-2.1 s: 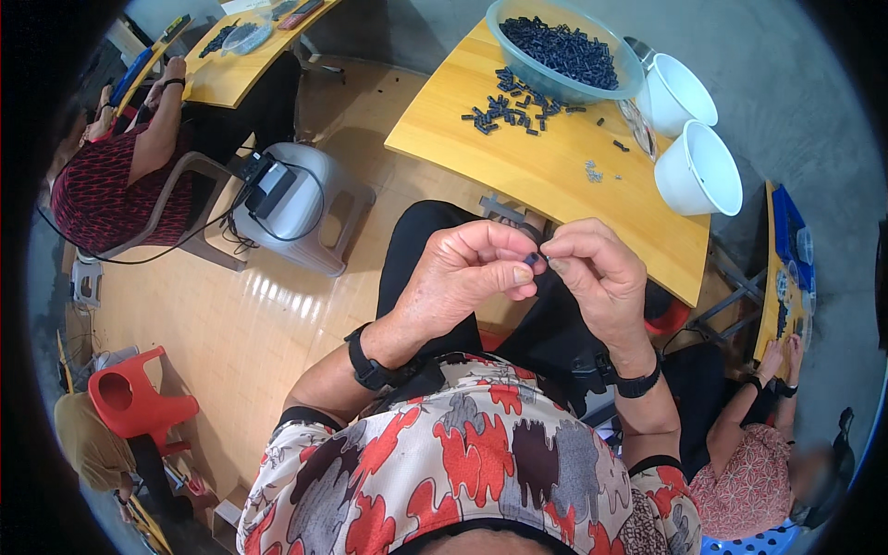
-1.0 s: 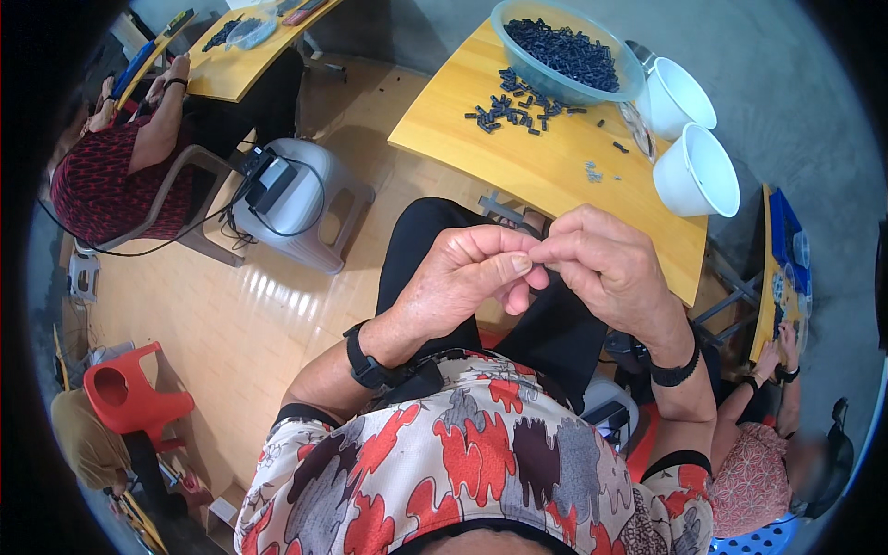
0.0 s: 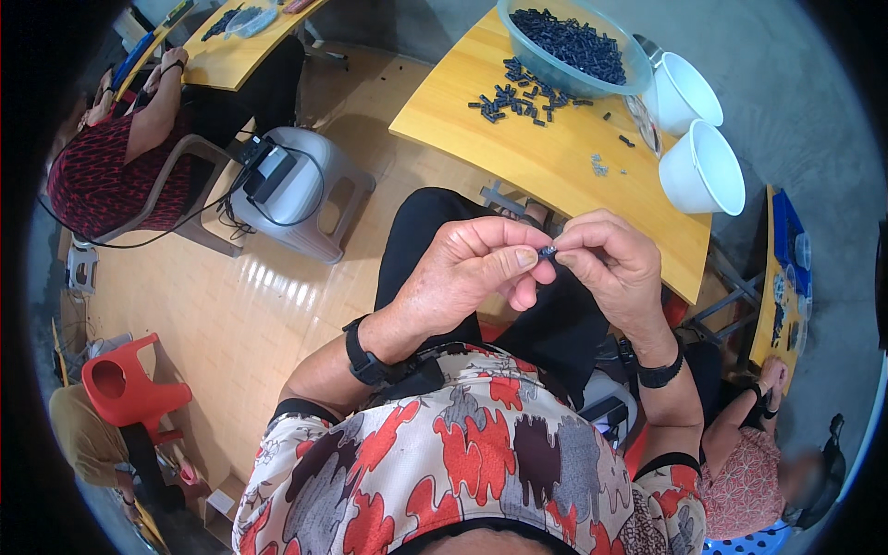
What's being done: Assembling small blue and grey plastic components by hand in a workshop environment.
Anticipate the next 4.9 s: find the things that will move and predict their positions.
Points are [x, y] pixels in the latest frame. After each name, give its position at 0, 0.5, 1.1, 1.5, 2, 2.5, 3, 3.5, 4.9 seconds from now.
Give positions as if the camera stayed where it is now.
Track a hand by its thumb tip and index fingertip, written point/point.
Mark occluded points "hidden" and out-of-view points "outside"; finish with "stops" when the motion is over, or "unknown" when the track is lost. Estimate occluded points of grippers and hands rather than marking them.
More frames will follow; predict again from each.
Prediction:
small dark blue plastic part: [547, 253] [544, 256] [540, 249] [513, 232] [497, 219] [491, 213] [486, 208] hidden [484, 209]
small dark blue plastic part: hidden hidden hidden hidden hidden hidden hidden [497, 110] [517, 126]
left hand: [526, 253]/[546, 249] [526, 255]/[545, 253] [526, 255]/[542, 250] [504, 240]/[517, 240] [488, 224]/[503, 227] unknown
right hand: [560, 256]/[562, 244] [559, 256]/[556, 247] [546, 256]/[546, 247] [531, 223]/[527, 211] [534, 145]/[531, 125] [524, 126]/[512, 106] [519, 130]/[505, 109] [501, 124]/[498, 112] [565, 125]/[551, 110]

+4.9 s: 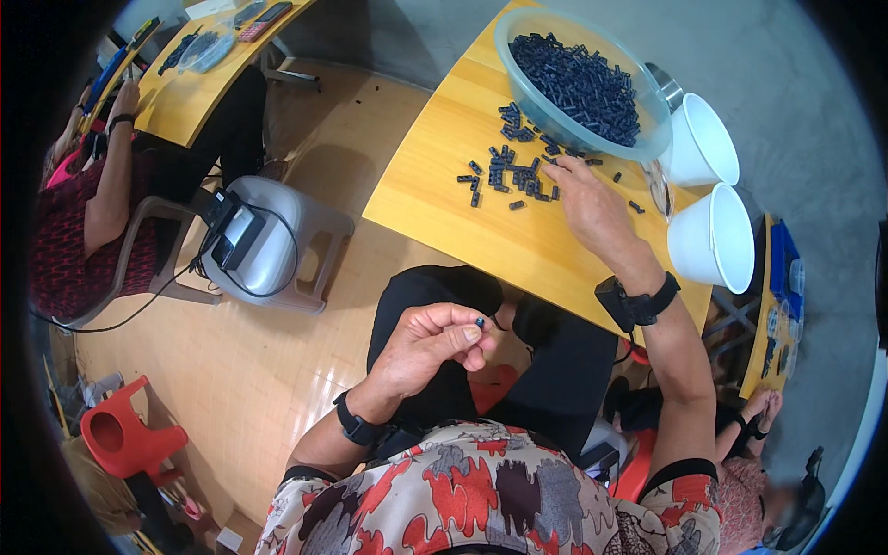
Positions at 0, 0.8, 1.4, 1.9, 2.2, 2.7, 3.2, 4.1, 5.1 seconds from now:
small dark blue plastic part: [480, 323] [481, 322] [481, 321] [480, 325] [481, 322] [494, 343] [543, 403] [544, 421] [545, 443]
small dark blue plastic part: hidden hidden hidden hidden hidden [590, 272] [562, 401] [554, 412] [555, 430]
left hand: [472, 331]/[484, 330] [470, 327]/[484, 326] [472, 328]/[486, 325] [472, 331]/[484, 329] [474, 329]/[486, 327] [486, 350]/[501, 345] [531, 417]/[545, 405] [532, 431]/[547, 422] [529, 454]/[542, 441]
right hand: [570, 192]/[555, 171] [615, 185]/[596, 164] [573, 174]/[567, 166] [561, 167]/[561, 165] [562, 169]/[562, 166] [599, 273]/[587, 260] [571, 403]/[573, 389] [563, 412]/[570, 411] [567, 426]/[570, 433]

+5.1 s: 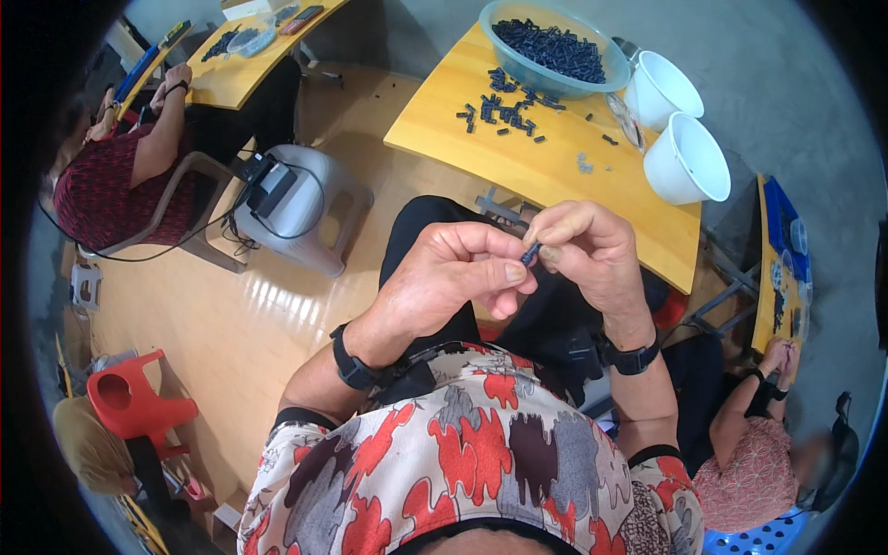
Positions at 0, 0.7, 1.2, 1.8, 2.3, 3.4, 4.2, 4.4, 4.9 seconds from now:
small dark blue plastic part: [526, 259] [517, 232] [518, 237] [520, 245] [518, 245] [518, 238] [510, 228] [508, 226] [513, 236]
small dark blue plastic part: [534, 248] [528, 218] [531, 225] [534, 233] [526, 236] [525, 228] [515, 217] [512, 219] hidden
left hand: [512, 268]/[524, 262] [502, 245]/[522, 228] [505, 251]/[519, 233] [504, 257]/[521, 240] [501, 255]/[520, 242] [503, 246]/[519, 235] [495, 234]/[511, 228] [492, 230]/[510, 228] [503, 242]/[520, 247]
right hand: [546, 251]/[546, 244] [542, 217]/[536, 207] [542, 223]/[536, 211] [539, 236]/[537, 217] [540, 228]/[528, 223] [533, 232]/[522, 215] [506, 250]/[517, 203] [503, 243]/[514, 207] [506, 248]/[518, 222]

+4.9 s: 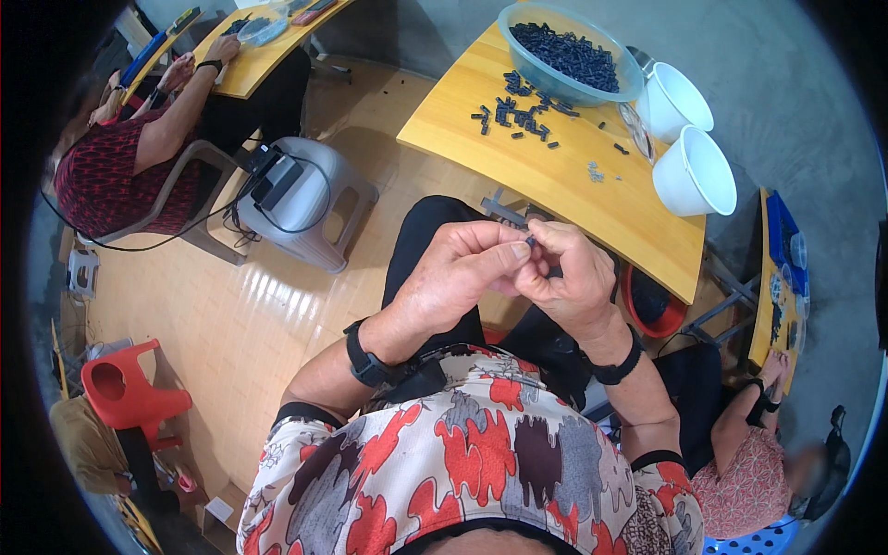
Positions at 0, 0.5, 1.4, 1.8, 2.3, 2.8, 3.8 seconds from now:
small dark blue plastic part: [622, 148] [622, 148] [622, 148] [622, 148] [605, 167] [579, 195] [546, 251]
left hand: [521, 247]/[536, 253] [521, 244]/[534, 258] [502, 232]/[513, 239] [495, 231]/[507, 237] [491, 225]/[504, 232] [519, 217]/[531, 218] [527, 258]/[536, 246]
right hand: [522, 253]/[537, 228] [521, 251]/[531, 237] [704, 159]/[710, 144] [618, 153]/[616, 142] [605, 138]/[600, 136] [583, 206]/[581, 181] [553, 259]/[573, 209]

